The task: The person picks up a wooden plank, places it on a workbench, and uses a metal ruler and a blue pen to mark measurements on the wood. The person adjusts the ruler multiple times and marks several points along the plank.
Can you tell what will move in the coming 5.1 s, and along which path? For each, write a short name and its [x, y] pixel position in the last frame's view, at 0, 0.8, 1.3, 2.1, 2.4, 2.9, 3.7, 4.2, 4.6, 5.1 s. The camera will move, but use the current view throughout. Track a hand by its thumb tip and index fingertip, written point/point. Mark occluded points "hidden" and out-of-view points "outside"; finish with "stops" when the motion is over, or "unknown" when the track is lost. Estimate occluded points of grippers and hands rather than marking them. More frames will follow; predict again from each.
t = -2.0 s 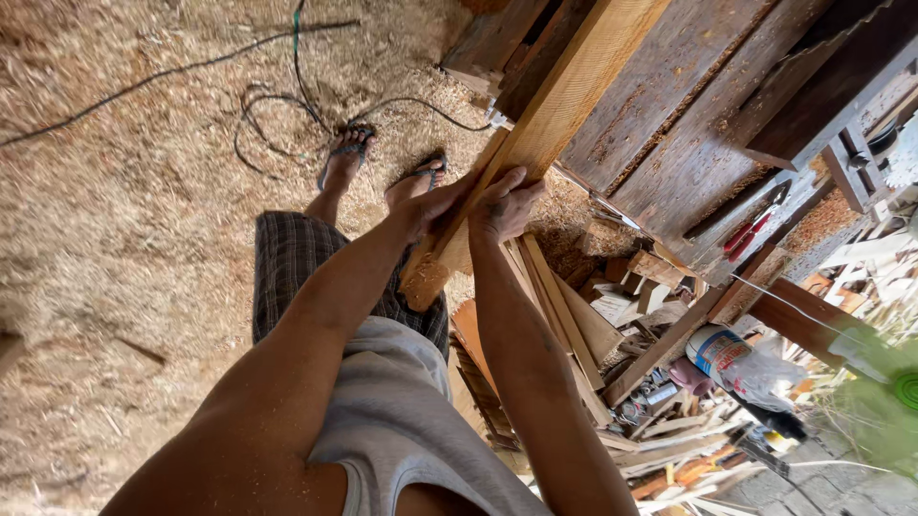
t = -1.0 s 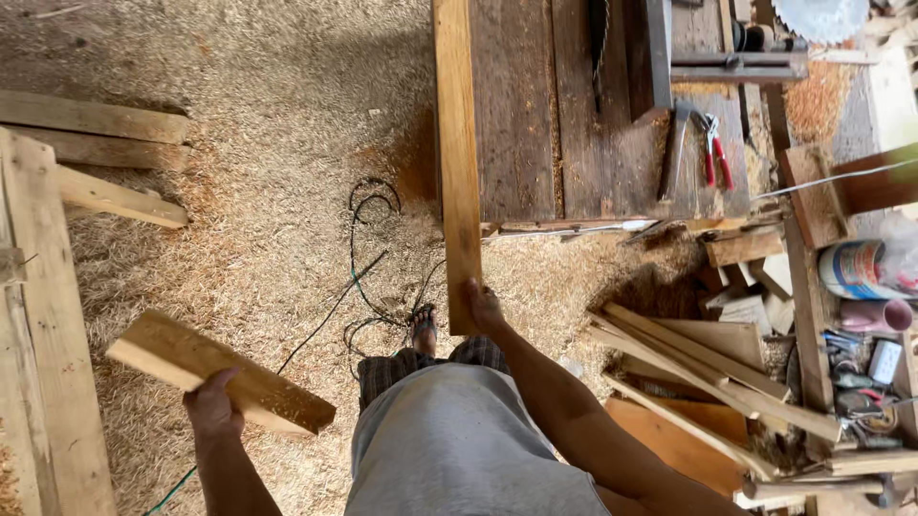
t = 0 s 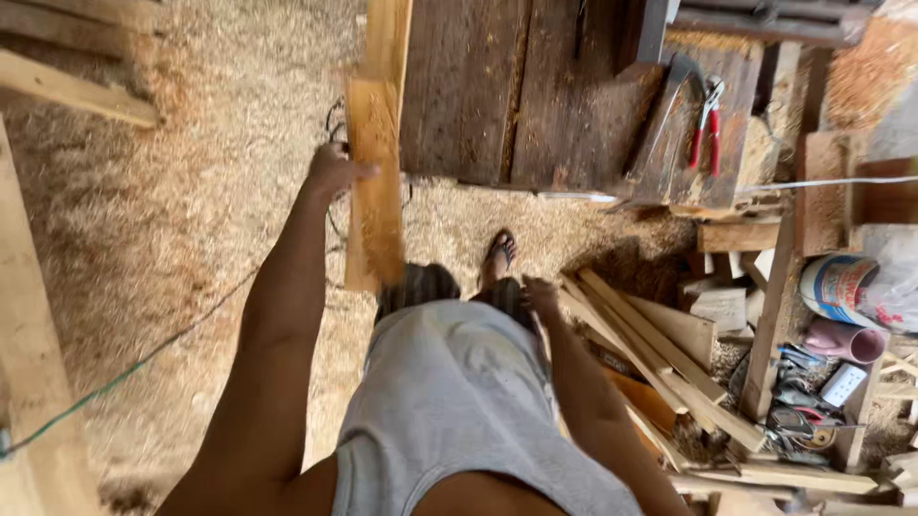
short wooden plank: [374, 183] [410, 138] [376, 140] [387, 151] [381, 135] stops
red-handled pliers: [707, 126] [707, 126] [707, 126] [707, 126] [707, 126] [738, 114] [713, 83] [733, 33] [739, 5] [737, 22]
left hand: [376, 171]/[357, 149] [437, 123]/[356, 98] [398, 101]/[341, 74] [418, 142]/[353, 93] [471, 129]/[437, 97] [624, 81]/[621, 56] [727, 81]/[717, 112] [739, 38]/[732, 56] [739, 11]/[723, 33] [727, 25]/[711, 39]
right hand: [521, 269]/[516, 274] [572, 232]/[564, 237] [598, 218]/[595, 226] [636, 185]/[655, 190] [672, 157]/[710, 147] [689, 134]/[754, 86] [745, 83]/[733, 80] [745, 106]/[724, 125] stops

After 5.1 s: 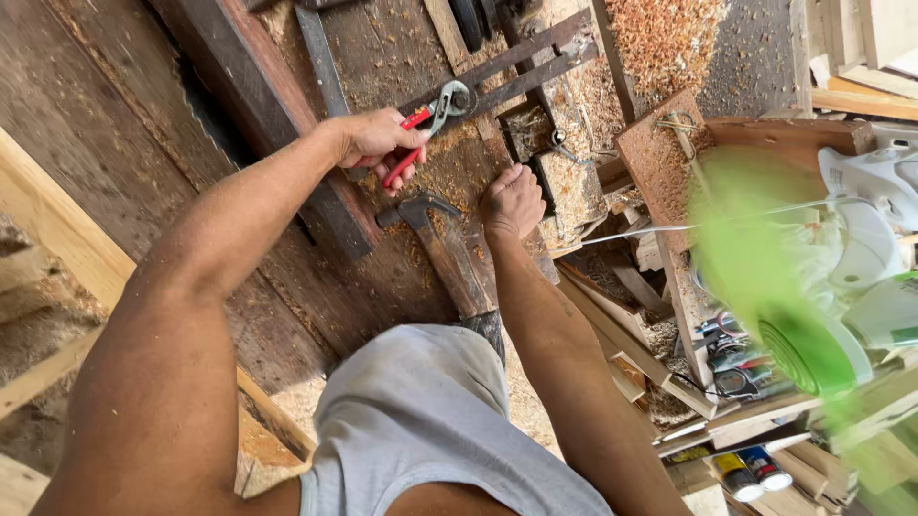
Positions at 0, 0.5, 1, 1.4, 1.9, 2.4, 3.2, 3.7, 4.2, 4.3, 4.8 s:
red-handled pliers: [426, 129] [510, 117] outside outside outside outside outside [435, 107] [473, 270] [481, 271] [481, 271]
left hand: [421, 131]/[414, 157] [512, 110]/[546, 105] outside/[373, 9] outside outside/[360, 6] outside outside [437, 114]/[455, 132] [489, 297]/[487, 306] [479, 311]/[473, 322] [271, 325]/[248, 322]
right hand: [515, 163]/[513, 175] [511, 174]/[510, 189] [515, 166]/[513, 182] [518, 168]/[517, 183] [517, 166]/[517, 177] [512, 164]/[511, 178] [518, 171]/[520, 181] [515, 168]/[515, 181] [524, 154]/[519, 166] [523, 153]/[522, 165] [406, 102]/[416, 73]

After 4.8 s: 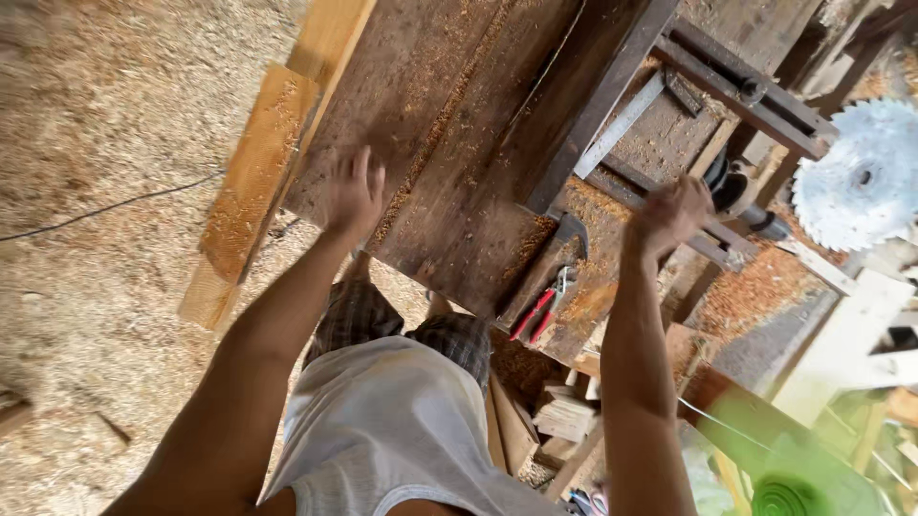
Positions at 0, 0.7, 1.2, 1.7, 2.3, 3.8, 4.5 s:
left hand: [382, 167]/[367, 145] [399, 122]/[376, 97] [400, 119]/[377, 98] [401, 128]/[378, 101] [400, 130]/[375, 100] [423, 61]/[373, 54] [419, 76]/[368, 64]
right hand: [668, 176]/[680, 172] [456, 236]/[458, 229] [679, 159]/[687, 182] [683, 200]/[674, 241] [673, 188]/[661, 228] [754, 77]/[759, 106] [660, 108]/[656, 145]

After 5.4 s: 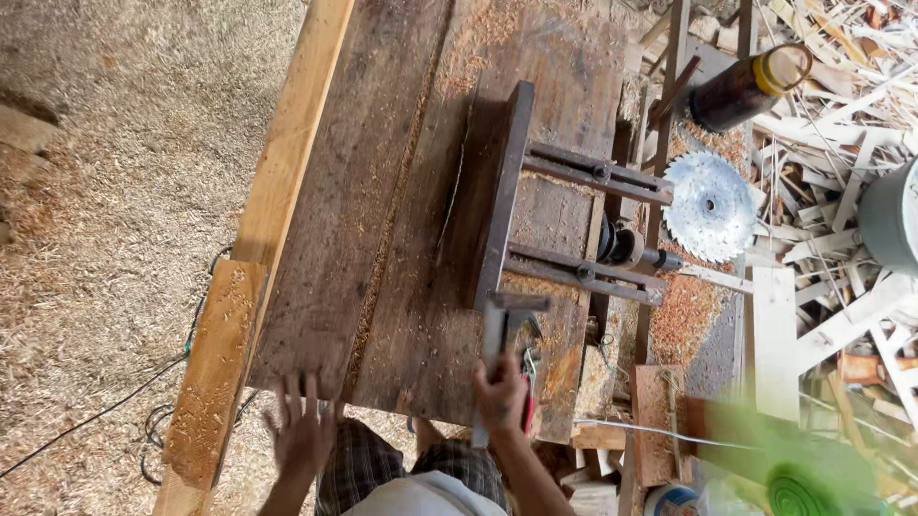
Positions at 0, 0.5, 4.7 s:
metal try square ruler: [492, 358] [396, 433] hidden
dark wooden saw fence with slotted metal arms: [501, 193] [501, 193] [486, 258]
left hand: [330, 400]/[308, 370] [401, 464]/[413, 438] unknown
right hand: [475, 365]/[488, 372] [419, 464]/[430, 443] [446, 306]/[482, 283]

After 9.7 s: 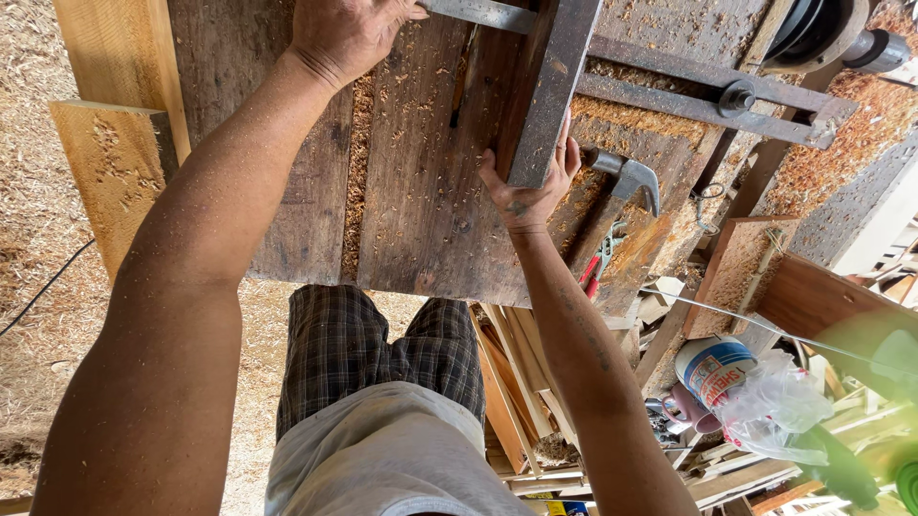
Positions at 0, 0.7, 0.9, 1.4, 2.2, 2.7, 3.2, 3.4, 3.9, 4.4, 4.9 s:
metal try square ruler: [466, 10] [382, 228] [371, 291] [429, 252] [251, 255] [250, 263] [245, 268] [251, 265] [250, 265] [257, 252] [260, 261]
dark wooden saw fence with slotted metal arms: [554, 69] [558, 60] [529, 128] stops
left hand: [401, 5]/[408, 14] [394, 250]/[378, 219] [381, 307]/[367, 276] [204, 249]/[24, 229] [191, 392]/[133, 366] [155, 275]/[148, 266] [191, 247]/[181, 256] [195, 247]/[180, 259] [197, 244]/[180, 259] [202, 233]/[188, 247] [184, 252]/[179, 257]
right hand: [490, 154]/[529, 122] [485, 174]/[557, 139] [424, 284]/[427, 256] [431, 255]/[422, 265] [261, 253]/[229, 233] [246, 258]/[224, 242] [242, 262]/[215, 248] [252, 262]/[226, 245] [251, 260]/[225, 246] [266, 246]/[241, 236] [262, 253]/[245, 245]

